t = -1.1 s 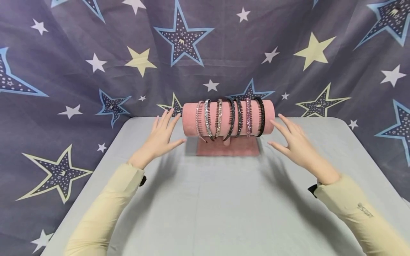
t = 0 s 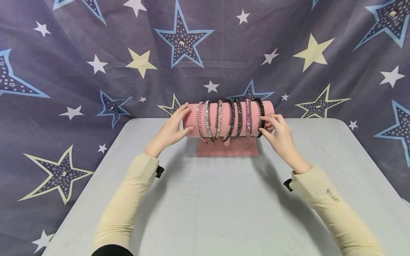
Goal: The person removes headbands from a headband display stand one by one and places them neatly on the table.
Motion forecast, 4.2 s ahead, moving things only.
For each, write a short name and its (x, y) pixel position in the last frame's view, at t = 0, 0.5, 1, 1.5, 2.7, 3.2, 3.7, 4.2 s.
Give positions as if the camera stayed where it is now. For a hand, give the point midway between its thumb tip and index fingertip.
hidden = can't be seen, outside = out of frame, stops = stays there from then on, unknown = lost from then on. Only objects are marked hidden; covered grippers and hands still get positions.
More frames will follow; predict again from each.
black toothed headband: (262, 116) (262, 117) (265, 116) (272, 115) (279, 113) (289, 113) (297, 113) (299, 119)
right hand: (256, 123) (256, 122) (260, 121) (266, 118) (276, 116) (286, 115) (297, 118) (300, 122)

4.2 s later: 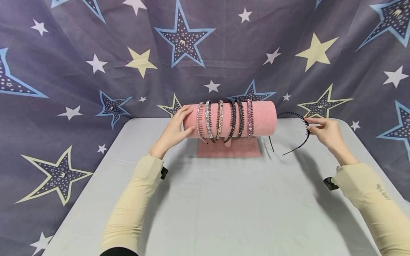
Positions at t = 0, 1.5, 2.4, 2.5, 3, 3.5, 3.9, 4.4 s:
black toothed headband: (302, 119) (290, 133) (289, 136) stops
right hand: (302, 123) (295, 136) (293, 139) (293, 139) (292, 140) (294, 135) (291, 132) (289, 131)

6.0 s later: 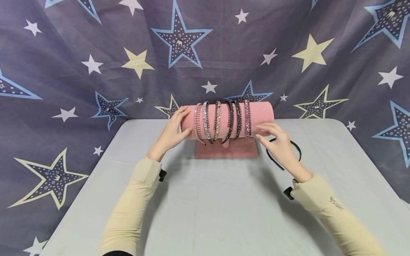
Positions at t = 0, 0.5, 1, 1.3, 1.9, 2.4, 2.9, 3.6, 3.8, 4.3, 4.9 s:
purple rhinestone headband: (247, 118) (247, 118) (247, 118) (247, 117) (248, 118) (249, 117) (255, 116) (262, 114) (266, 114) (272, 114) (278, 113)
right hand: (252, 131) (246, 132) (241, 130) (241, 130) (241, 129) (245, 129) (250, 126) (256, 123) (259, 122) (266, 121) (273, 121)

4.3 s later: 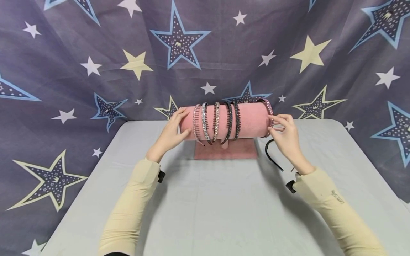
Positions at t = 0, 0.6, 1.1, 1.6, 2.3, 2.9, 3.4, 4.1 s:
purple rhinestone headband: (270, 114) (277, 114) (286, 113) (295, 113) (303, 114) (306, 119) (311, 127) (319, 132)
right hand: (264, 122) (271, 121) (279, 120) (291, 121) (305, 123) (313, 125) (317, 130) (326, 134)

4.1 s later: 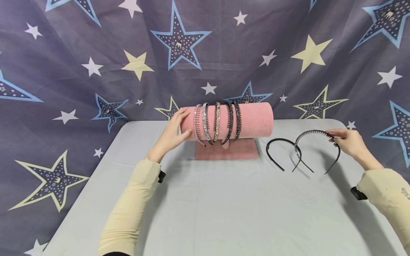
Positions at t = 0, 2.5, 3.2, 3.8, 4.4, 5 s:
purple rhinestone headband: (320, 132) (326, 143) stops
right hand: (327, 134) (328, 148) (323, 139) (304, 133) (286, 130) (271, 134)

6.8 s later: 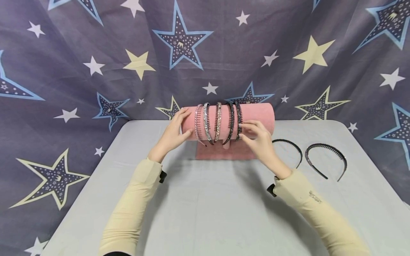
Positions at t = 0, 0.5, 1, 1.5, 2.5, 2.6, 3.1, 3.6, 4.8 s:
dark rhinestone headband: (240, 119) (240, 119) (240, 119) (240, 118) (242, 116) (242, 116) (244, 117) (245, 118) (261, 118)
right hand: (235, 130) (233, 129) (232, 128) (233, 127) (236, 124) (237, 123) (238, 121) (239, 119) (255, 118)

